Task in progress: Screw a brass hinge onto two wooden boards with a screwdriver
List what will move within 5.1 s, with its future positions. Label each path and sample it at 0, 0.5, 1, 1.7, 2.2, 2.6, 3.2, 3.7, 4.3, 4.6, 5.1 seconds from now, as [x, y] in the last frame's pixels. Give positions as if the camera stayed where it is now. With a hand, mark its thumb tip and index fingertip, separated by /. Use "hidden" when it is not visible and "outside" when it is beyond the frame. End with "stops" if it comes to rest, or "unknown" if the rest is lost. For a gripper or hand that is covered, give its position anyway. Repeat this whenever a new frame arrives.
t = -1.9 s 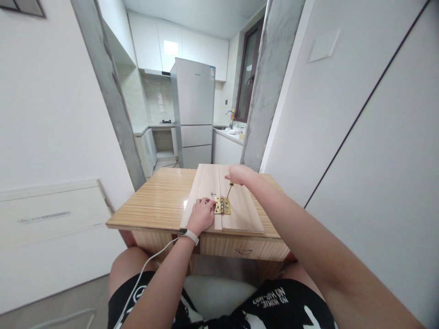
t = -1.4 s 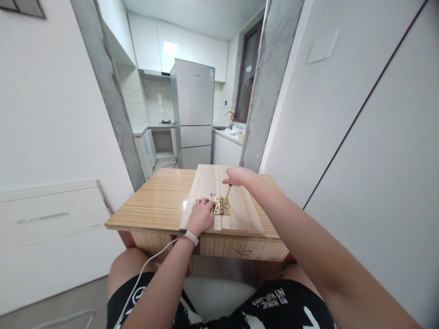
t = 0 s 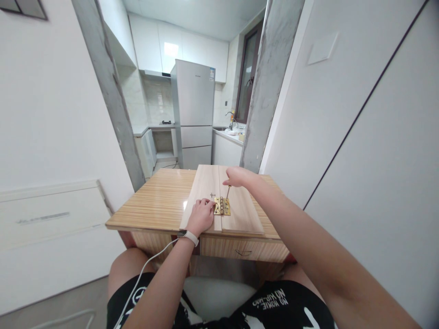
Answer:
yellow and black screwdriver: [229, 187] [229, 186] [230, 186] [229, 186] [230, 186] [229, 185] [230, 186] [229, 187] [229, 185] [229, 185] [228, 177]
right hand: [225, 185]/[229, 180] [229, 184]/[226, 181] [227, 181]/[228, 179] [226, 181]/[227, 179] [229, 184]/[230, 179] [227, 182]/[229, 179] [230, 185]/[229, 180] [229, 183]/[228, 180] [231, 183]/[229, 179] [233, 184]/[228, 181] [233, 177]/[232, 174]

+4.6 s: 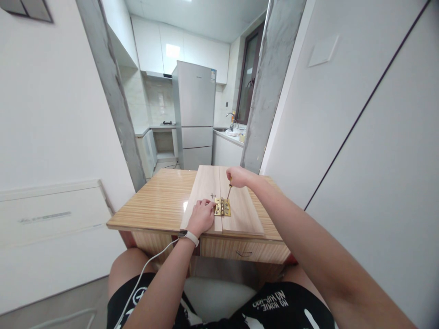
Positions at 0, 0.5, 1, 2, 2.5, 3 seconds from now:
yellow and black screwdriver: [230, 186] [229, 178] [229, 191] [215, 186] [219, 179] [241, 183]
right hand: [234, 185]/[229, 182] [233, 178]/[232, 174] [227, 195]/[230, 196] [220, 192]/[217, 190] [221, 181]/[223, 182] [248, 169]/[249, 172]

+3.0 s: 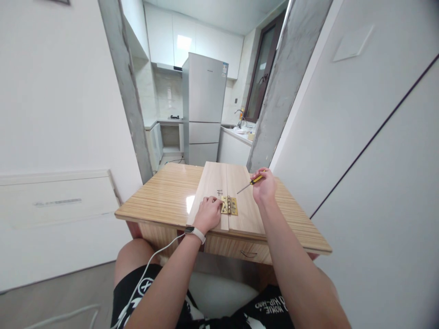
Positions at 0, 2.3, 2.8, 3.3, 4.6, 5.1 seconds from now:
yellow and black screwdriver: [252, 183] [243, 189] [242, 190] [242, 191] hidden [241, 189]
right hand: [259, 169]/[260, 172] [250, 163]/[252, 176] [241, 165]/[249, 177] [254, 164]/[250, 176] unknown

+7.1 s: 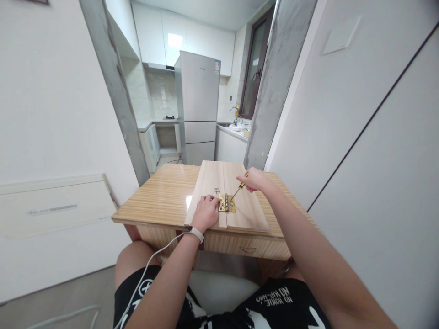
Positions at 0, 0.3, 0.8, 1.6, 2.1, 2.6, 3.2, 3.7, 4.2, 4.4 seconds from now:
right hand: [237, 181]/[245, 179] [240, 188]/[245, 183] [236, 183]/[247, 189] [237, 186]/[244, 188] [235, 181]/[245, 188] [235, 182]/[243, 183] [235, 183]/[243, 184] [236, 184]/[243, 184] [238, 185]/[242, 183] [237, 181]/[246, 186]

